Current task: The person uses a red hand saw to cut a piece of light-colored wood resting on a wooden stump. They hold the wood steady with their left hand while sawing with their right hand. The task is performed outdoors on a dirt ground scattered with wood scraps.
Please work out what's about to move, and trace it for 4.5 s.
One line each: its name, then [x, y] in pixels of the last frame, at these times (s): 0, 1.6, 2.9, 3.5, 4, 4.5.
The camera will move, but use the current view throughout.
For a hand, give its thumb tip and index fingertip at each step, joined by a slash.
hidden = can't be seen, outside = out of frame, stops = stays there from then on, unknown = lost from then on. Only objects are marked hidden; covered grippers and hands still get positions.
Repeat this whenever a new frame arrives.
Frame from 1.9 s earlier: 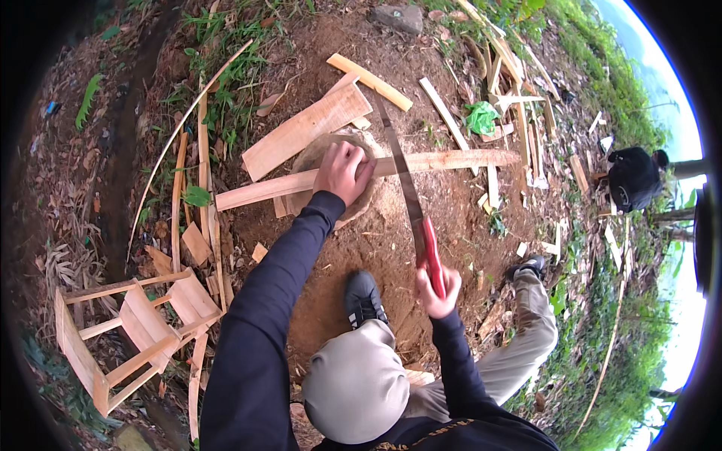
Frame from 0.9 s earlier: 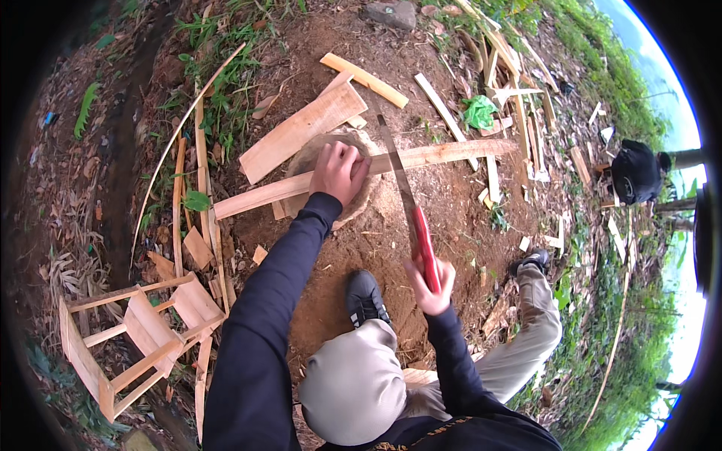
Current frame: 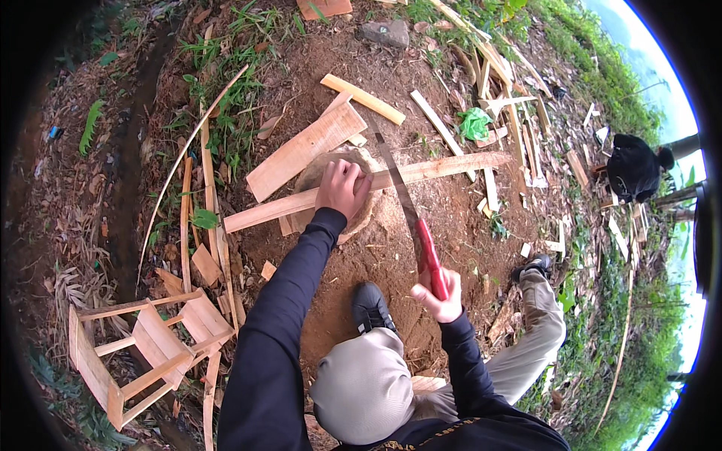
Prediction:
red-handled hand saw: [416, 221] [407, 233] hidden [413, 212] [403, 211] [407, 235]
long narrow wooden slat with pointed end: [370, 183] [367, 183] [403, 163] [374, 184] stops
left hand: [369, 177]/[358, 179] [358, 154]/[348, 168] [344, 151]/[338, 153] [353, 161]/[349, 168] [356, 160]/[352, 167] [350, 161]/[346, 168]
right hand: [408, 290]/[433, 294] [407, 298]/[418, 307] [257, 39]/[277, 32] [411, 270]/[420, 281] [401, 266]/[410, 274] [407, 291]/[416, 298]

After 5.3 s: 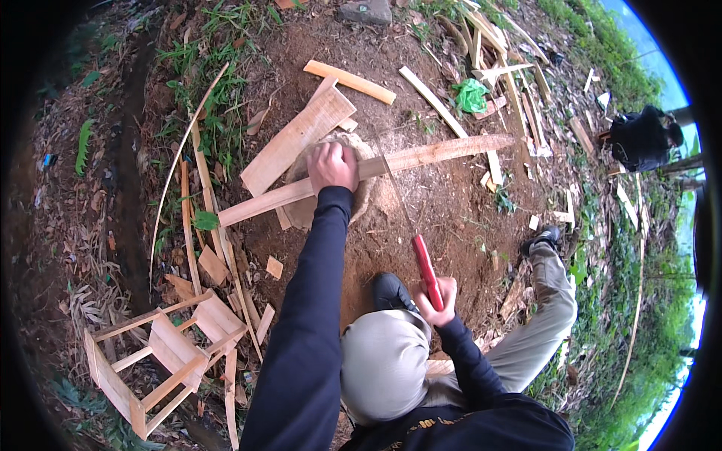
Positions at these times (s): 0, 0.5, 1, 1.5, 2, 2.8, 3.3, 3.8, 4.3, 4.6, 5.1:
red-handled hand saw: [413, 230] [407, 197] [404, 188] [417, 233] [412, 217] [411, 231] [404, 192] [398, 182] [406, 203] [403, 183] [401, 184]
right hand: [414, 285]/[427, 297] [407, 256]/[420, 267] [405, 243]/[417, 254] [416, 292]/[429, 302] [416, 284]/[429, 294] [411, 295]/[420, 305] [408, 252]/[419, 263] [399, 239]/[412, 250] [410, 263]/[422, 274] [409, 242]/[422, 252] [410, 242]/[422, 253]

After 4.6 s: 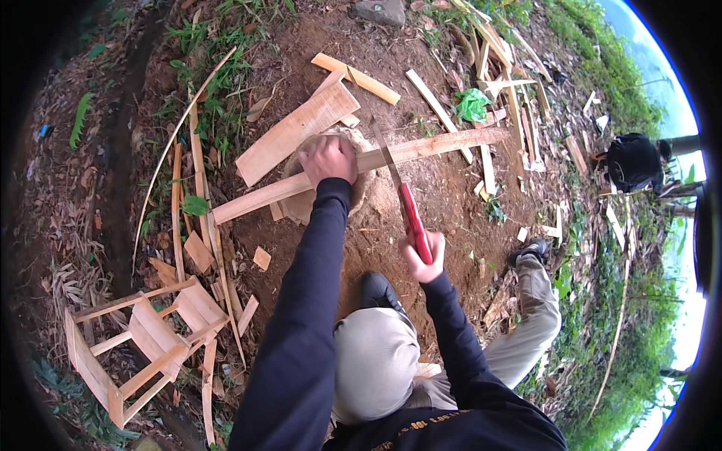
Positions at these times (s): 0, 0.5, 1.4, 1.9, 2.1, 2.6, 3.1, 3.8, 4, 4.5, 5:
red-handled hand saw: [400, 185] [399, 185] [401, 196] [414, 231] [404, 193] [397, 181] [398, 189] [404, 217] [404, 213] [401, 229] [405, 234]
right hand: [402, 244]/[415, 255] [403, 244]/[415, 256] [406, 257]/[417, 266] [420, 293]/[433, 302] [406, 253]/[420, 262] [402, 243]/[415, 254] [403, 252]/[417, 261] [401, 279]/[415, 290] [405, 271]/[418, 282] [388, 285]/[399, 296] [395, 292]/[407, 302]

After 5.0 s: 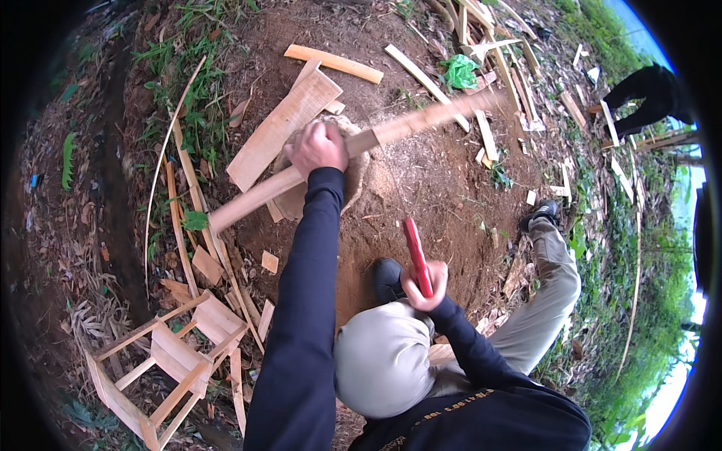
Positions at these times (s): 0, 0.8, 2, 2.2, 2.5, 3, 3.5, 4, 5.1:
red-handled hand saw: [406, 215] [410, 211] [396, 182] [393, 172] [389, 153] [386, 158] [394, 169] [411, 213] [390, 157]
right hand: [406, 277]/[419, 286] [419, 272]/[430, 282] [395, 248]/[407, 255] [392, 238]/[402, 245] [401, 204]/[410, 213] [391, 212]/[396, 222] [403, 221]/[407, 232] [418, 270]/[420, 276] [404, 216]/[411, 222]

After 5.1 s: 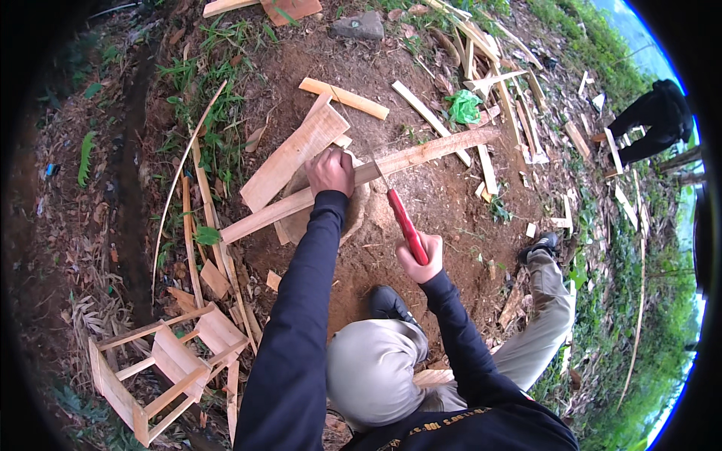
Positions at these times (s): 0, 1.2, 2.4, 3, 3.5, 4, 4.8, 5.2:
red-handled hand saw: [390, 191] [406, 247] [392, 203] [390, 216] [398, 220] [383, 190] [371, 197] [375, 195]
long narrow wooden slat with pointed end: [360, 175] [360, 188] [361, 184] [361, 185] [365, 183] [364, 181] [356, 190] [358, 189]
left hand: [344, 154]/[342, 162] [354, 160]/[349, 166] [341, 163]/[341, 172] [339, 163]/[339, 172] [340, 161]/[339, 169] [346, 164]/[345, 172] [337, 164]/[333, 176] [341, 164]/[337, 174]
right hand: [400, 246]/[407, 251] [410, 302]/[415, 308] [400, 259]/[401, 262] [397, 265]/[398, 269] [402, 275]/[405, 279] [397, 253]/[400, 258] [377, 260]/[391, 261] [379, 246]/[385, 251]

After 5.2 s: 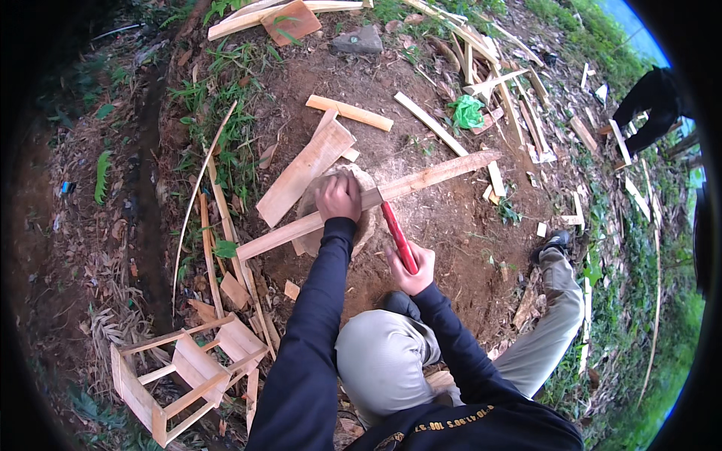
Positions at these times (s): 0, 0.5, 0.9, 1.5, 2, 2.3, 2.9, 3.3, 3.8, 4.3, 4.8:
red-handled hand saw: [384, 203] [390, 217] [396, 216] [399, 232] [407, 250] [402, 237] [407, 241] [403, 233] [390, 205] [398, 214] [409, 253]
right hand: [388, 251]/[395, 256] [404, 271]/[406, 269] [414, 268]/[414, 267] [413, 278]/[414, 281] [412, 295]/[412, 293] [406, 285]/[406, 285] [416, 294]/[415, 294] [411, 286]/[411, 287] [405, 263]/[406, 264] [406, 268]/[407, 269] [413, 299]/[418, 303]

